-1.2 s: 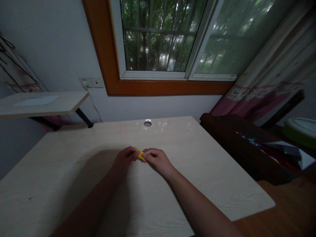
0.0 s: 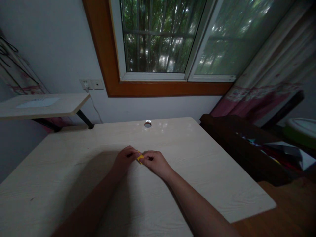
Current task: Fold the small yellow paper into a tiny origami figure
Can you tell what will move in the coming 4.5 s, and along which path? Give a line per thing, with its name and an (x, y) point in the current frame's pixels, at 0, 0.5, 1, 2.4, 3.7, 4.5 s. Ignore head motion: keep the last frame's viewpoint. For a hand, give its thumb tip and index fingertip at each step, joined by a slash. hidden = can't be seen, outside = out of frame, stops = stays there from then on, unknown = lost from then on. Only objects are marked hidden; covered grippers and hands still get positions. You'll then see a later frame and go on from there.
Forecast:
right hand: (140, 159)/(140, 162) (140, 160)/(141, 163) (141, 158)/(142, 162) (139, 163)/(140, 165) (144, 157)/(143, 155) (144, 156)/(144, 156)

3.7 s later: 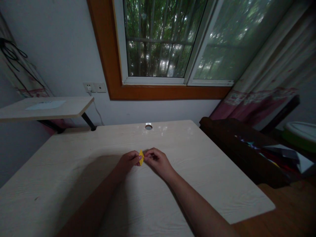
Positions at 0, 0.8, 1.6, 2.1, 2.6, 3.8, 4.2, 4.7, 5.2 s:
small yellow folded paper: (141, 157) (143, 154) (145, 152) stops
left hand: (142, 157)/(141, 161) (142, 158)/(142, 163) (143, 158)/(141, 154) (143, 158)/(144, 158) (143, 159)/(144, 158) (144, 159)/(141, 153) stops

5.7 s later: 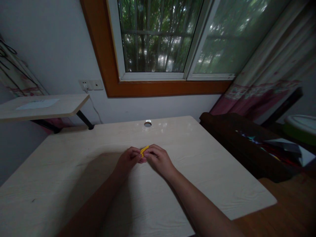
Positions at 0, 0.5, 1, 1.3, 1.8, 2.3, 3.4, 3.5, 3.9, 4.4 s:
left hand: (142, 155)/(140, 153) (143, 158)/(141, 156) (143, 158)/(142, 157) (142, 157)/(141, 157) (142, 155)/(142, 155) (143, 155)/(140, 151) (143, 157)/(143, 160) stops

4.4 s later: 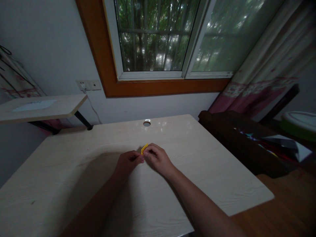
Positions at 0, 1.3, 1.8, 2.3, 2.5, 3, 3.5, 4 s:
right hand: (146, 153)/(145, 154) (146, 151)/(146, 147) (145, 151)/(148, 147) (146, 152)/(148, 147) (146, 151)/(148, 147) (146, 153)/(145, 148) (146, 152)/(145, 151) (145, 154)/(148, 148)

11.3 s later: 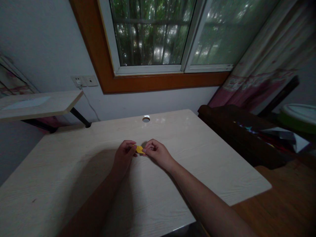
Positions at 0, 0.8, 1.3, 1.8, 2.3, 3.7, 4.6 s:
left hand: (137, 146)/(135, 144) (139, 147)/(138, 147) (141, 152)/(140, 148) (140, 150)/(139, 150) stops

